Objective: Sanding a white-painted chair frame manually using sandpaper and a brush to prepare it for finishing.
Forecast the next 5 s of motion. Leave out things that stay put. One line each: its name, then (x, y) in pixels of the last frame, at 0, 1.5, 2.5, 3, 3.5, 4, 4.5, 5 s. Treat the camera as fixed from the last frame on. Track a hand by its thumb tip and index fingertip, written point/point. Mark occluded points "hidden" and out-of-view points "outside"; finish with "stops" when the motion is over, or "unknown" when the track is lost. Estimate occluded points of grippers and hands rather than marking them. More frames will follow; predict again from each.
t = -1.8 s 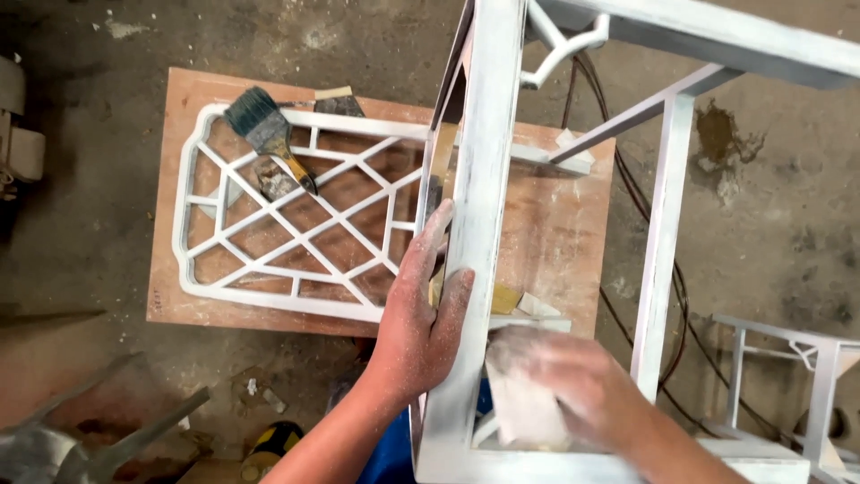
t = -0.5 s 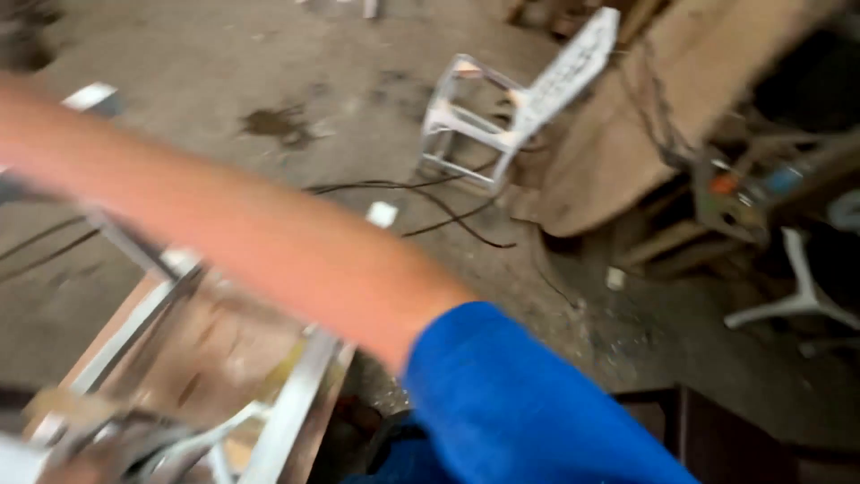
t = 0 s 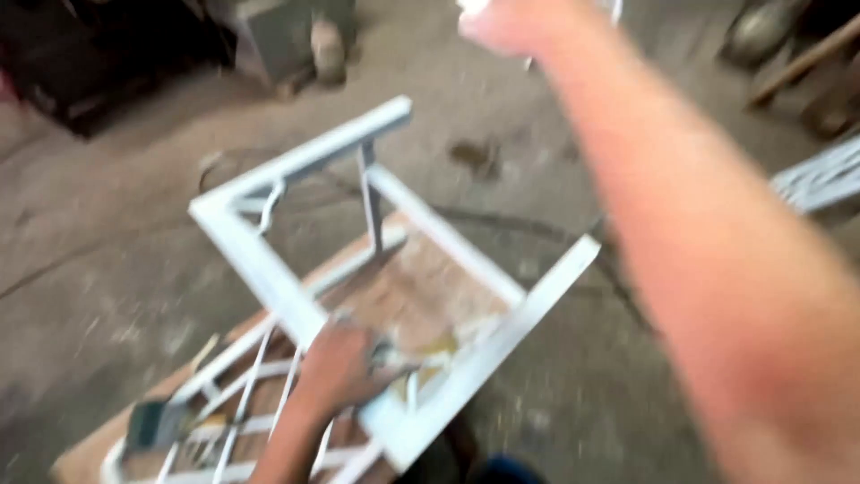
folded sandpaper: (472, 11) (454, 345) (435, 364) (421, 354) (423, 391) (398, 402) (393, 401) (423, 400)
left hand: (418, 366)/(373, 365) (368, 304)/(359, 307) (351, 316)/(359, 313) (344, 304)/(343, 269) (343, 299)/(345, 270) (341, 297)/(349, 281) (339, 296)/(348, 283) (344, 290)/(347, 261)
right hand: (480, 15)/(485, 20) (461, 362)/(463, 335) (429, 388)/(426, 366) (414, 382)/(417, 350) (422, 414)/(429, 392) (407, 422)/(411, 407) (400, 417)/(411, 408) (407, 407)/(401, 385)

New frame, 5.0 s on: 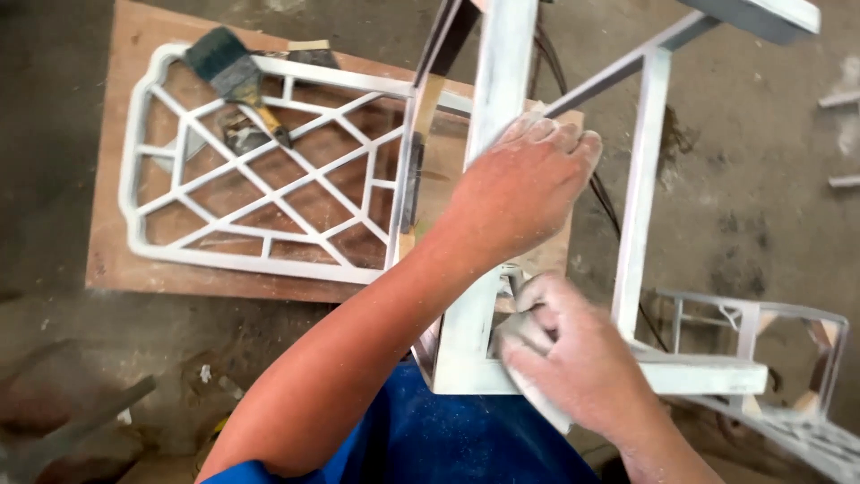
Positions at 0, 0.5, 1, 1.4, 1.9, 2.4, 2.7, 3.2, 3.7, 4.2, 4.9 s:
folded sandpaper: (529, 360) (521, 402) (525, 385) (560, 356) (540, 334) (574, 322) (506, 333) (515, 347) (736, 365) outside outside
left hand: (565, 168)/(596, 137) (554, 175)/(589, 141) (557, 175)/(587, 149) (556, 178)/(588, 150) (558, 177)/(586, 152) (562, 182)/(584, 156) (555, 177)/(579, 151) (569, 176)/(600, 130) (595, 188)/(635, 152) outside outside
right hand: (509, 349)/(519, 320) (493, 350)/(513, 342) (498, 342)/(518, 320) (538, 328)/(551, 304) (532, 336)/(520, 309) (552, 334)/(556, 337) (532, 362)/(533, 353) (524, 346)/(534, 356) (714, 351)/(698, 344) outside outside

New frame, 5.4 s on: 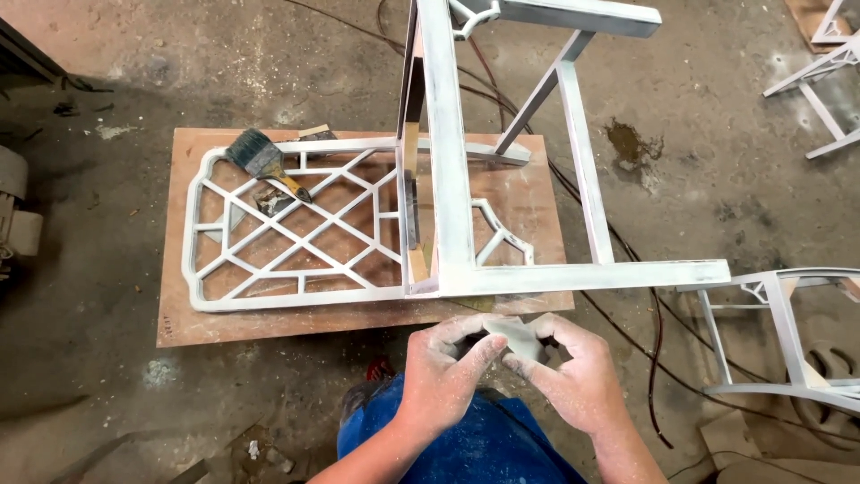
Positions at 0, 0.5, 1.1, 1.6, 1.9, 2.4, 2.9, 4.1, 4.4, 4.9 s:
folded sandpaper: (515, 339) (522, 345) (575, 319) (620, 305) (600, 296) (552, 238) (511, 248) (517, 247) (519, 230) (500, 246)
left hand: (502, 334)/(516, 340) (519, 338)/(519, 339) (566, 302)/(563, 320) (610, 297)/(584, 323) (587, 285)/(579, 312) (526, 266)/(520, 250) (450, 219)/(435, 195) (445, 215)/(431, 190) stops
right hand: (506, 356)/(518, 350) (513, 362)/(536, 354) (558, 338)/(570, 338) (622, 316)/(631, 316) (602, 303)/(584, 282) (571, 261)/(533, 246) (550, 236)/(561, 256) (554, 246)/(557, 240) (579, 234)/(551, 242) (540, 230)/(547, 245)

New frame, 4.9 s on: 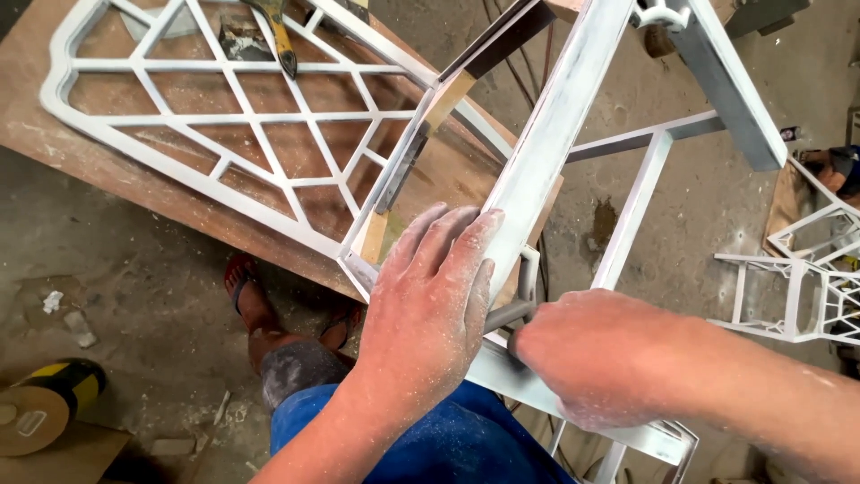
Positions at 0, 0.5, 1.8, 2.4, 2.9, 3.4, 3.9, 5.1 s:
folded sandpaper: (517, 343) (529, 347) (521, 342) (531, 351) (525, 352) (534, 337) (528, 348) (540, 360)
right hand: (587, 366)/(583, 389) (594, 392)/(602, 400) (575, 384)/(558, 379) (591, 381)/(600, 390) (600, 364)/(603, 394) (600, 392)/(580, 374) (600, 382)/(590, 395) (602, 411)/(564, 388)

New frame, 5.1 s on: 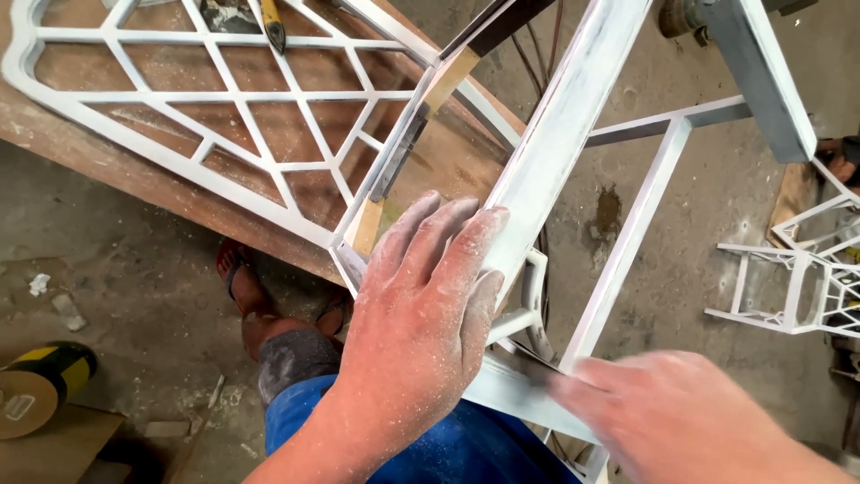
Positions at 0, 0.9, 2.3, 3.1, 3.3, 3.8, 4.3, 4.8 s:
folded sandpaper: (540, 370) (539, 353) (550, 354) (601, 363) (609, 393) (568, 379) (670, 371) (684, 380)
left hand: (493, 274)/(494, 217) (493, 278)/(486, 216) (505, 298)/(477, 219) (503, 307)/(482, 223) (463, 282)/(482, 220) (472, 283)/(486, 222) (495, 282)/(515, 241) (703, 396)/(705, 388)
right hand: (606, 428)/(566, 402) (587, 398)/(568, 396) (601, 422)/(593, 386) (641, 436)/(583, 331) outside/(579, 348) (616, 426)/(546, 370) (675, 420)/(603, 355) (689, 425)/(653, 385)

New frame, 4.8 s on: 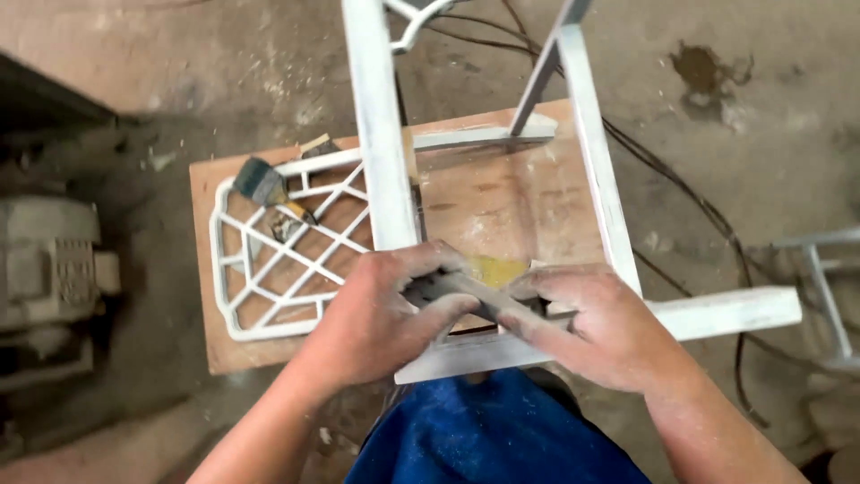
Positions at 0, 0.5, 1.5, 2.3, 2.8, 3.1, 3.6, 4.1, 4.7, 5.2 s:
folded sandpaper: (473, 296) (448, 302) (451, 320) (439, 319) (495, 326) (449, 376) (487, 370) (466, 353) (481, 363) (494, 358)
left hand: (472, 302)/(469, 296) (474, 308)/(487, 257) (453, 349)/(440, 341) (421, 365)/(386, 359) (534, 345)/(515, 294) (486, 332)/(468, 306) (490, 326)/(500, 349) (467, 326)/(484, 343) (487, 319)/(493, 368) (535, 344)/(510, 386)
right hand: (502, 317)/(491, 303) (661, 252)/(673, 226) (657, 252)/(668, 251) (671, 243)/(679, 239) (662, 260)/(667, 245) (662, 262)/(663, 247) (663, 267)/(669, 252) (670, 267)/(679, 257) (663, 266)/(683, 277) (666, 266)/(674, 255)

